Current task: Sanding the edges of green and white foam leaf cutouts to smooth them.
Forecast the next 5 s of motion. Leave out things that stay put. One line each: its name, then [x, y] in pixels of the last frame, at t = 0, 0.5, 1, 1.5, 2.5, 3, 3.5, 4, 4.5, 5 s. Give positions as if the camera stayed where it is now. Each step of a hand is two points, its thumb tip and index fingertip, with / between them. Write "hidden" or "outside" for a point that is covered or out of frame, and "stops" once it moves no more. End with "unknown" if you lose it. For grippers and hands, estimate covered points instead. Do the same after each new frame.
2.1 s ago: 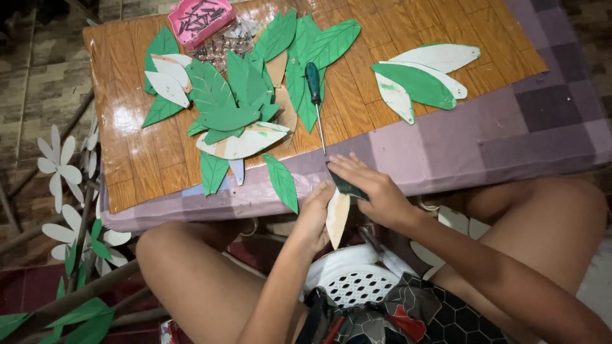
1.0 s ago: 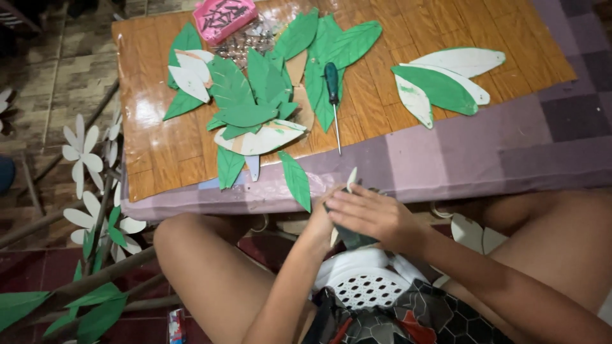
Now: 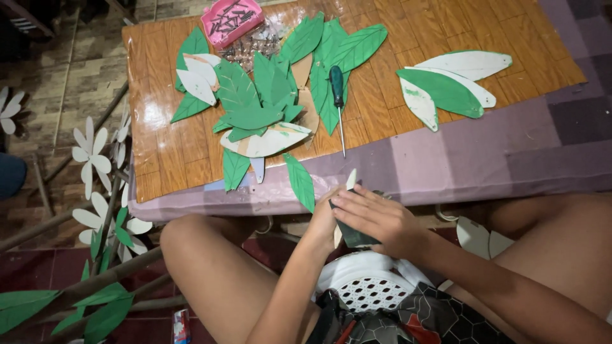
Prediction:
dark sandpaper piece: [354, 232] [361, 222] [355, 240] [355, 248] [347, 262] [362, 212] [353, 280] [401, 161] [397, 165] [390, 170]
small white and tan foam leaf: [348, 187] [345, 233] [351, 187] [349, 189] [347, 198] [342, 216] [338, 203] [329, 165] [341, 182] [344, 185]
left hand: [349, 184]/[355, 192] [351, 186]/[360, 191] [350, 185]/[358, 189] [349, 184]/[358, 189] [349, 178]/[357, 187] [352, 186]/[357, 194] [338, 179]/[342, 195] [318, 175]/[301, 171] [350, 181]/[333, 168] [361, 181]/[358, 176]
right hand: [373, 258]/[332, 213] [376, 247]/[338, 205] [372, 256]/[335, 224] [373, 259]/[333, 233] [355, 269]/[325, 247] [375, 233]/[342, 195] [344, 268]/[328, 270] [396, 167]/[394, 159] [388, 172]/[387, 164] [385, 171]/[380, 167]

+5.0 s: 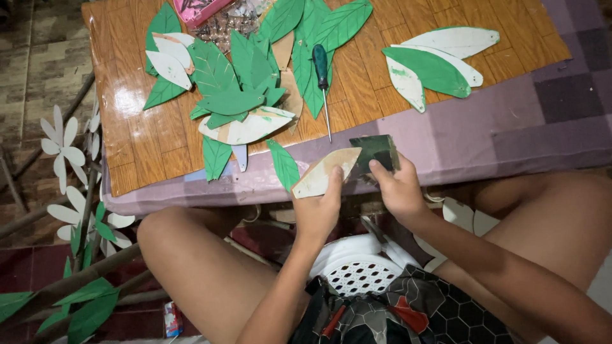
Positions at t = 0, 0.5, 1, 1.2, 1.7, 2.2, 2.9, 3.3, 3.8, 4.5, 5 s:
dark sandpaper piece: [373, 155] [370, 155] [372, 153] [369, 162] [354, 177] [375, 152] [356, 167] [360, 159] [354, 177] [373, 171] [418, 126]
small white and tan foam leaf: [326, 173] [326, 174] [326, 176] [319, 171] [308, 164] [320, 172] [301, 165] [333, 181] [289, 161] [317, 169] [401, 78]
left hand: [343, 168]/[341, 163] [341, 168]/[341, 166] [344, 172]/[336, 168] [339, 171]/[330, 165] [324, 166]/[311, 159] [339, 172]/[321, 165] [317, 165]/[303, 158] [343, 177]/[344, 175] [309, 161]/[290, 154] [337, 174]/[319, 157] [336, 170]/[319, 148]
right hand: [368, 156]/[363, 153] [365, 160]/[362, 155] [367, 158]/[365, 153] [361, 165]/[358, 160] [353, 186]/[347, 182] [370, 157]/[362, 149] [352, 171]/[345, 163] [358, 168]/[349, 152] [368, 193]/[346, 169] [350, 187]/[350, 163] [402, 106]/[411, 105]

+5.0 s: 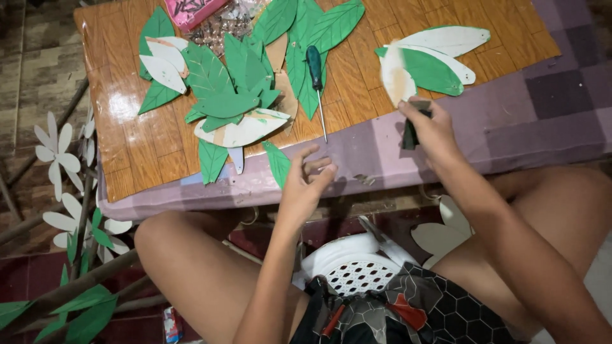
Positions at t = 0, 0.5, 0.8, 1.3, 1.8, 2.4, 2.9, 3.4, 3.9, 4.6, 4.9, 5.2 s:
dark sandpaper piece: [414, 124] [399, 132] [396, 132] [390, 139] [395, 141] [379, 152] [390, 139] [380, 142] [387, 137] [347, 171] [363, 140] [355, 160]
long white foam leaf with tan stripe and green back: [241, 128] [241, 128] [244, 125] [254, 134] [266, 139] [309, 178] [345, 184] [344, 182] [348, 180] [321, 180] [348, 192] [337, 188]
white foam leaf with tan streaks and green specks: hidden hidden hidden [276, 123] [268, 132] stops
left hand: [334, 169]/[317, 148] [250, 129]/[258, 138] [244, 130]/[246, 133] [250, 145]/[257, 148] [259, 148]/[256, 152] [315, 159]/[323, 169] [339, 166]/[343, 182] [335, 163]/[350, 178] [327, 160]/[334, 178] [303, 150]/[308, 145] [333, 160]/[338, 159] [323, 157]/[327, 154]
right hand: [398, 104]/[407, 103] [382, 120]/[393, 117] [387, 116]/[394, 113] [382, 129]/[389, 120] [382, 129]/[390, 133] [366, 163]/[384, 156] [377, 144]/[394, 140] [377, 145]/[369, 132] [382, 137]/[368, 117] [356, 158]/[342, 133] [359, 150]/[347, 127] [356, 164]/[343, 142]

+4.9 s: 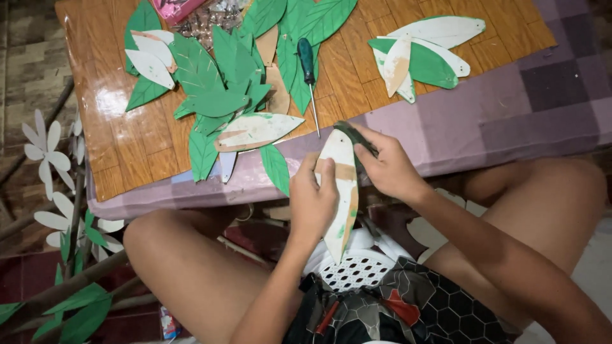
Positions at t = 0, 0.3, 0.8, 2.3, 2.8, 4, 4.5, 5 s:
dark sandpaper piece: [356, 138] [348, 158] [367, 140] [382, 134] [374, 154] [360, 165] [352, 184] [344, 193]
long white foam leaf with tan stripe and green back: [338, 193] [329, 189] [316, 190] [339, 201] [337, 198] [329, 198] [326, 197] [324, 198]
left hand: [325, 159]/[330, 157] [315, 156]/[319, 152] [304, 152]/[314, 150] [335, 159]/[345, 165] [332, 157]/[342, 161] [325, 157]/[332, 164] [322, 157]/[329, 163] [319, 156]/[327, 164]
right hand: [352, 147]/[339, 124] [349, 162]/[336, 139] [363, 138]/[356, 133] [370, 129]/[391, 136] [360, 147]/[369, 149] [354, 159]/[360, 163] [352, 173]/[351, 182] [347, 184]/[348, 192]

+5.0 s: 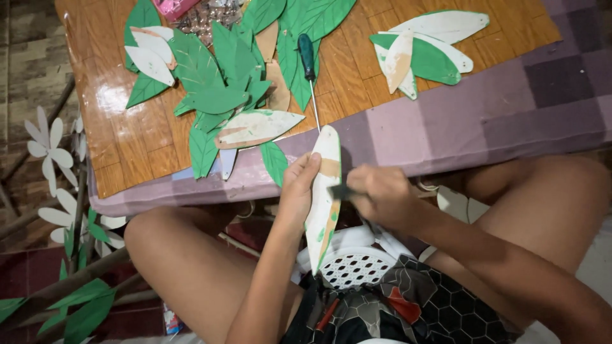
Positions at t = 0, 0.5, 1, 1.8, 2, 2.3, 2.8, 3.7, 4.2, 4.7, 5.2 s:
dark sandpaper piece: [344, 192] [344, 191] [342, 191] [345, 195] [356, 165] [342, 200] [336, 207] [329, 207] [323, 226] [326, 217] [332, 200]
long white foam leaf with tan stripe and green back: [324, 197] [325, 196] [323, 194] [320, 192] [325, 191] [323, 189] [317, 187] [309, 178] [303, 179] [295, 174] [306, 174]
left hand: [319, 155]/[327, 162] [320, 155]/[329, 161] [315, 152]/[325, 157] [312, 152]/[319, 159] [317, 150]/[324, 158] [314, 149]/[320, 155] [308, 153]/[316, 150] [302, 150]/[310, 149] [288, 146]/[297, 142] [271, 150]/[281, 145] [284, 150]/[293, 145]
right hand: [347, 183]/[348, 191] [351, 179]/[349, 187] [351, 181]/[352, 189] [347, 182]/[352, 192] [349, 156]/[354, 163] [344, 193]/[344, 195] [335, 176]/[339, 183] [330, 203]/[334, 202] [327, 215]/[330, 218] [330, 210]/[333, 211] [336, 188]/[337, 190]

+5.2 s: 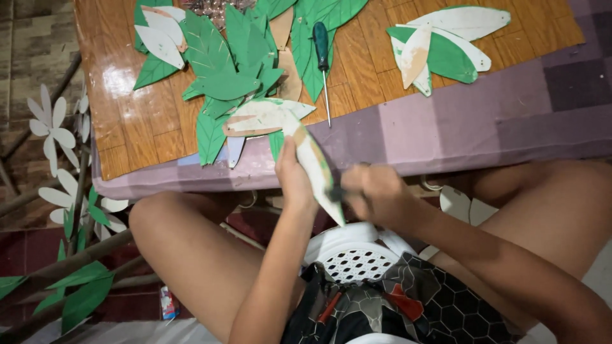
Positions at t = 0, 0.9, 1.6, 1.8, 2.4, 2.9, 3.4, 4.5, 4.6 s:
dark sandpaper piece: [340, 194] [342, 214] [346, 201] [350, 196] [350, 213] [386, 135] [397, 121] [382, 143] [381, 141]
long white foam leaf with tan stripe and green back: [314, 167] [308, 164] [315, 167] [316, 168] [315, 171] [355, 193] [358, 199] [336, 185] [339, 187]
left hand: [293, 141]/[302, 137] [286, 139]/[295, 137] [290, 141]/[300, 137] [293, 139]/[302, 136] [292, 141]/[302, 138] [344, 152]/[353, 159] [358, 162]/[363, 168] [340, 139]/[342, 170] [343, 144]/[344, 173]
right hand: [345, 182]/[346, 185] [348, 204]/[344, 206] [344, 194]/[342, 194] [350, 185]/[350, 189] [348, 205]/[350, 206] [379, 127]/[392, 131] [385, 112]/[402, 112] [372, 135]/[382, 134] [371, 130]/[380, 130]

